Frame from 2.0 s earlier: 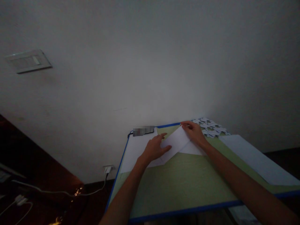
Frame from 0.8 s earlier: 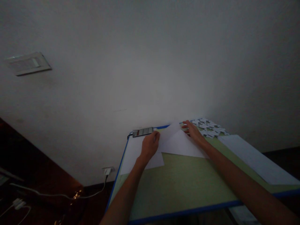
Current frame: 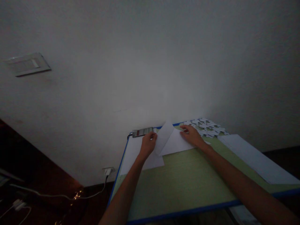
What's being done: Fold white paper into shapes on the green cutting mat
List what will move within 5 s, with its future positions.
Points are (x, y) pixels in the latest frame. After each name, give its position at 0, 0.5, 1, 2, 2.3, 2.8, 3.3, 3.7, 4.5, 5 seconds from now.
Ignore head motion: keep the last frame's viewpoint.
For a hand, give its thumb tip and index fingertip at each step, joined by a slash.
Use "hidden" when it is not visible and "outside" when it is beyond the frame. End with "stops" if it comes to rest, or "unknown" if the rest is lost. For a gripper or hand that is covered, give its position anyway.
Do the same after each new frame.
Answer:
folded white paper sheet: (171, 139) (169, 147) (178, 145) (177, 157) (171, 153) (161, 130) (165, 133) (165, 147) (170, 153) (174, 158)
left hand: (156, 136)/(158, 136) (158, 144)/(162, 140) (169, 140)/(174, 146) (172, 143)/(169, 138) (165, 140)/(162, 133) (159, 135)/(159, 128) (158, 131)/(157, 130) (162, 130)/(162, 131) (160, 134)/(160, 136) (166, 141)/(167, 142)
right hand: (181, 132)/(180, 127) (173, 140)/(172, 135) (184, 124)/(181, 125) (173, 135)/(170, 130) (173, 134)/(170, 132) (167, 140)/(166, 134) (174, 131)/(171, 131) (171, 133)/(168, 130) (173, 138)/(173, 139) (169, 140)/(168, 141)

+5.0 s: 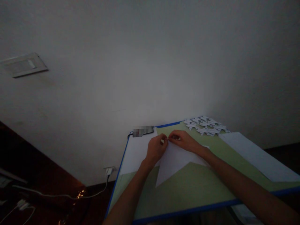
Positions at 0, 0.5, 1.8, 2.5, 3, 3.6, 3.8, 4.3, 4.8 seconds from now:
folded white paper sheet: (174, 157) (174, 158) (178, 163) (172, 156) (171, 157) (168, 154) (167, 152) (161, 150) (167, 150)
left hand: (166, 140)/(168, 141) (165, 142)/(165, 142) (167, 144)/(167, 145) (161, 141)/(161, 142) (166, 141)/(167, 141) (164, 140)/(165, 140) (161, 138)/(162, 139) (155, 136)/(156, 136) (159, 138)/(160, 137)
right hand: (170, 139)/(169, 140) (170, 140)/(169, 142) (170, 144)/(169, 143) (175, 143)/(175, 144) (170, 142)/(169, 142) (176, 142)/(174, 143) (179, 141)/(176, 142) (184, 139)/(182, 140) (179, 131)/(178, 132)

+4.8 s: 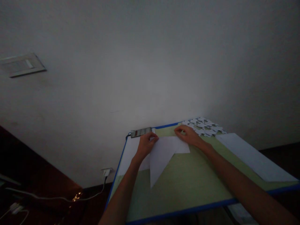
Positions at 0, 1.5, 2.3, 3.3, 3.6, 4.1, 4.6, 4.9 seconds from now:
folded white paper sheet: (164, 151) (157, 151) (161, 154) (158, 165) (163, 164) (170, 156) (169, 145) (168, 149)
left hand: (157, 138)/(158, 138) (152, 142)/(154, 142) (154, 143)/(155, 144) (161, 146)/(161, 146) (158, 146)/(158, 146) (156, 146)/(155, 147) (152, 138)/(152, 138) (159, 140)/(158, 137)
right hand: (177, 132)/(175, 133) (178, 140)/(176, 141) (180, 132)/(177, 133) (165, 143)/(165, 145) (168, 140)/(167, 142) (175, 136)/(174, 137) (180, 131)/(178, 133) (176, 133)/(175, 135)

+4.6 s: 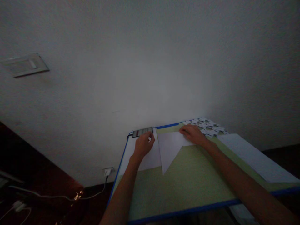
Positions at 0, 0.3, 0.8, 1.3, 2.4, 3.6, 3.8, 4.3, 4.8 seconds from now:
folded white paper sheet: (171, 145) (169, 149) (173, 159) (169, 156) (161, 152) (165, 151) (166, 150) (166, 151) (165, 162)
left hand: (153, 138)/(153, 137) (160, 140)/(160, 137) (167, 142)/(167, 143) (161, 141)/(163, 143) (154, 139)/(155, 140) (156, 139)/(156, 140) (156, 139)/(157, 141) (157, 139)/(158, 141) (162, 144)/(163, 144)
right hand: (181, 131)/(180, 132) (178, 133)/(177, 135) (168, 142)/(167, 142) (174, 141)/(172, 142) (186, 137)/(185, 138) (183, 134)/(182, 135) (184, 133)/(182, 135) (181, 130)/(179, 131) (169, 143)/(168, 144)

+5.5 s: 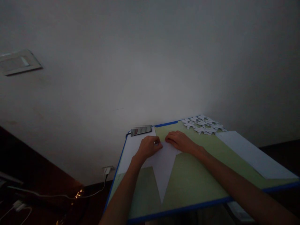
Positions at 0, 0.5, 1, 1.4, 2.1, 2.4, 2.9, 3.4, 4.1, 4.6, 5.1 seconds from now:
folded white paper sheet: (165, 161) (171, 153) (169, 147) (168, 149) (169, 154) (169, 154) (172, 157) (173, 159) (170, 156) (169, 157) (168, 155)
left hand: (160, 145)/(160, 145) (156, 143)/(155, 144) (155, 136)/(155, 134) (157, 136)/(157, 138) (159, 138)/(159, 141) (160, 138)/(158, 140) (161, 140)/(163, 142) stops
right hand: (167, 141)/(166, 142) (173, 135)/(172, 136) (175, 132)/(174, 133) (173, 133)/(171, 133) (169, 137)/(169, 138) (169, 137)/(169, 139) (165, 140)/(165, 141) (165, 141)/(165, 141) (169, 140)/(169, 141) (166, 142)/(167, 142) (167, 140)/(168, 141)

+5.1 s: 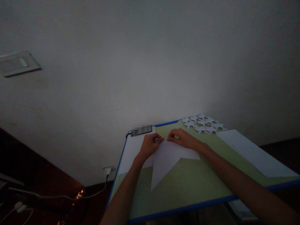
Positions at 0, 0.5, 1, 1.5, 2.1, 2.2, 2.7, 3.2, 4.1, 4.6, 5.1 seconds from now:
folded white paper sheet: (168, 154) (167, 153) (164, 150) (162, 148) (159, 148) (158, 148) (159, 147) (156, 144) (159, 144) (166, 158) (169, 145)
left hand: (163, 139)/(162, 141) (161, 138)/(160, 140) (157, 136)/(157, 138) (157, 136)/(157, 135) (154, 136)/(155, 136) (153, 136)/(154, 136) (152, 135)/(153, 135) (150, 134)/(151, 134) (151, 134)/(151, 134) (162, 143)/(161, 144) (159, 137)/(156, 135)
right hand: (167, 140)/(169, 141) (169, 138)/(169, 139) (172, 135)/(172, 138) (173, 134)/(173, 136) (173, 137)/(174, 138) (173, 137)/(174, 138) (173, 135)/(174, 136) (175, 132)/(174, 134) (177, 127)/(177, 129) (172, 129)/(171, 129) (175, 126)/(175, 121)

